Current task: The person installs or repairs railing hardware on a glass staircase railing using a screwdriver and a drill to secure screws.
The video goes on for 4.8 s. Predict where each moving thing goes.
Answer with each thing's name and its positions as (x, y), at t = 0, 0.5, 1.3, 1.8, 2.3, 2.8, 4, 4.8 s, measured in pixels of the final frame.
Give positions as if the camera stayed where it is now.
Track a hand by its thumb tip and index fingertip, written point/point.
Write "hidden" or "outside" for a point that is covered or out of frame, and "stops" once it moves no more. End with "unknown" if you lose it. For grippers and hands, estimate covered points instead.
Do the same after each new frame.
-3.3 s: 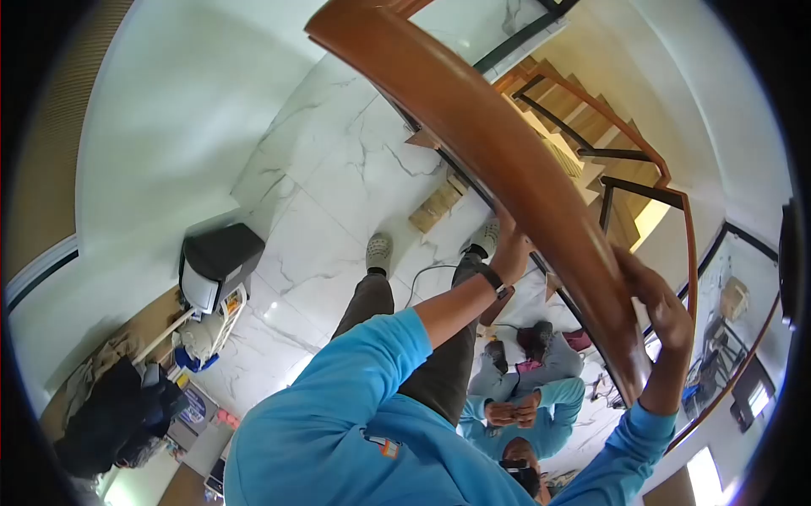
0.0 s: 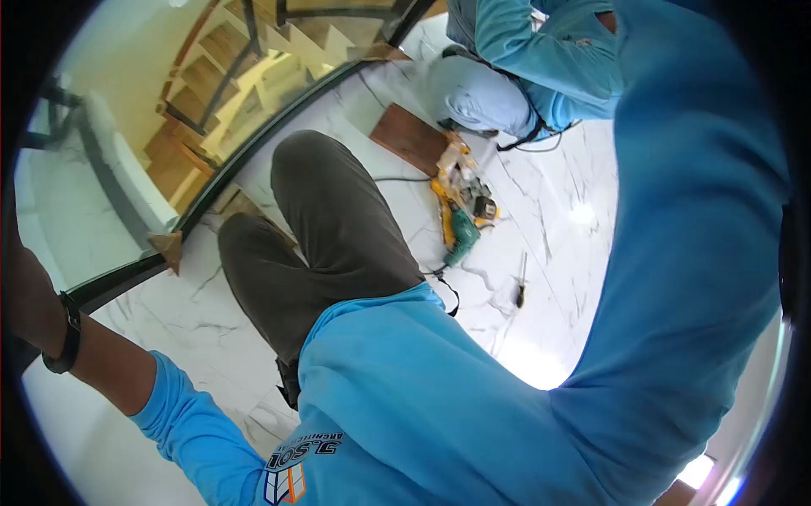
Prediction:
metal glass clamp piece: hidden hidden hidden hidden hidden hidden (477, 192) (430, 141)

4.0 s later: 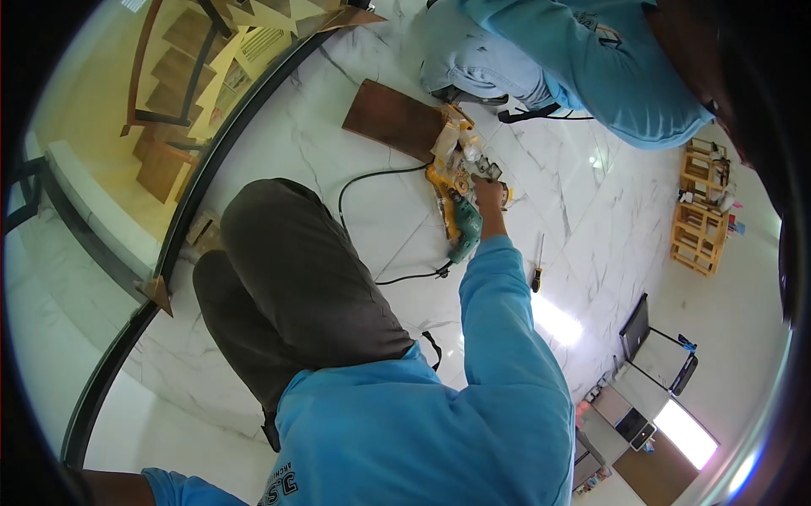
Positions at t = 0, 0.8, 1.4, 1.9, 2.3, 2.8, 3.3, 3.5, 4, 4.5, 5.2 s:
metal glass clamp piece: (483, 176) (398, 163) hidden hidden hidden hidden hidden hidden hidden hidden hidden
right hand: (474, 173)/(479, 178) (376, 174)/(378, 166) unknown

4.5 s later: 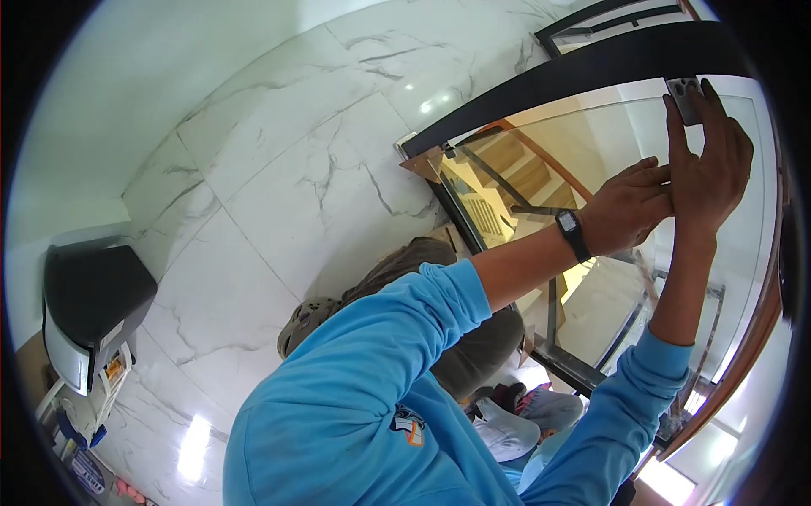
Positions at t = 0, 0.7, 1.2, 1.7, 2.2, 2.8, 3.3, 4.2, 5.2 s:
metal glass clamp piece: (686, 100) (690, 102) (691, 98) (694, 98) (697, 100) (702, 104) (713, 110) stops
left hand: (665, 212)/(681, 207) (668, 217)/(686, 210) (664, 215)/(685, 206) (663, 214)/(678, 207) (651, 189)/(666, 186) (693, 97)/(710, 96) (682, 88)/(700, 89) (691, 85)/(704, 89) (689, 84)/(702, 88)
right hand: (677, 108)/(692, 94) (683, 110)/(694, 101) (684, 114)/(700, 106) (688, 120)/(702, 105) (691, 121)/(712, 97) (695, 124)/(715, 101) (693, 121)/(732, 101) (702, 119)/(737, 96) (704, 120)/(736, 98)

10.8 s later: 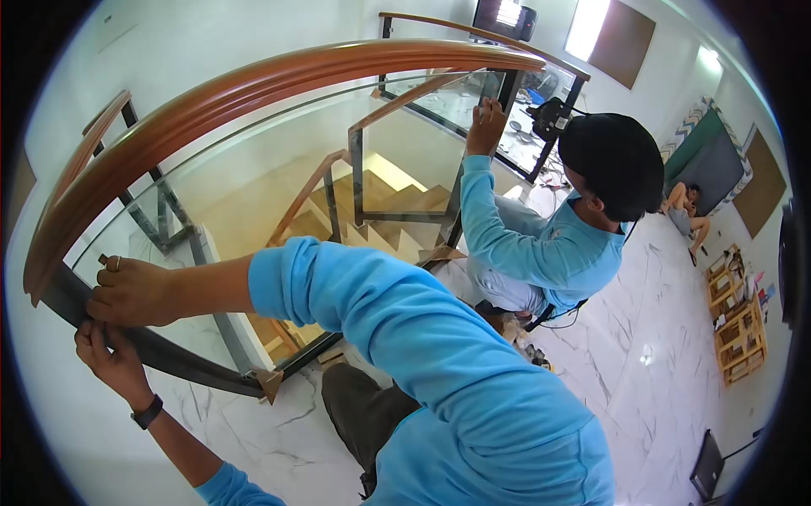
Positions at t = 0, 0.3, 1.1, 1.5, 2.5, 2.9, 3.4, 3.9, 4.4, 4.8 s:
left hand: (105, 323)/(94, 314) (105, 322)/(95, 312) (107, 325)/(100, 320) (114, 330)/(108, 318) (126, 337)/(106, 324) stops
right hand: (120, 311)/(105, 307) (119, 311)/(105, 305) (117, 315)/(91, 308) stops

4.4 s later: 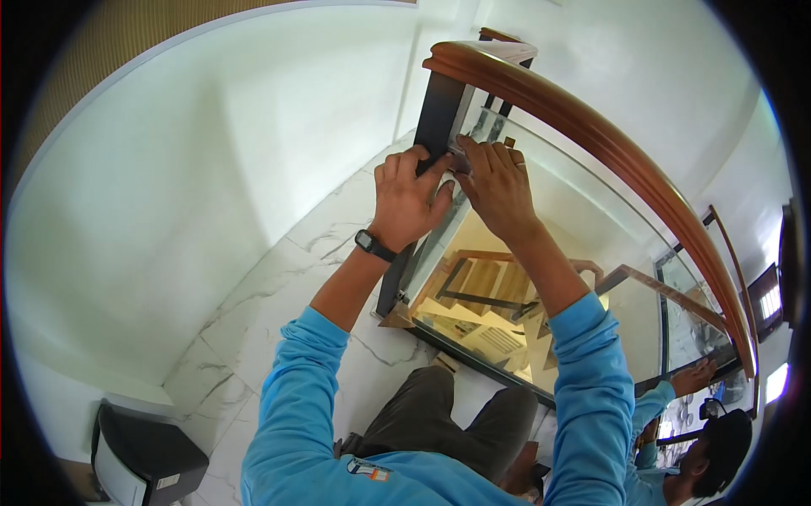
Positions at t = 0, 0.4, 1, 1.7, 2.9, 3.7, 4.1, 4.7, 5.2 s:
metal glass clamp piece: (459, 157) (459, 158) (460, 159) hidden (480, 166) stops
small silver screw: hidden hidden hidden hidden hidden (464, 165) (460, 162) (462, 160) (439, 183)
left hand: (447, 187)/(449, 159) (446, 190)/(450, 162) (453, 189)/(452, 162) (449, 173)/(455, 157) (454, 193)/(466, 164) (453, 160)/(462, 156) (455, 162)/(457, 158) (458, 161)/(460, 158) (456, 177)/(470, 166)

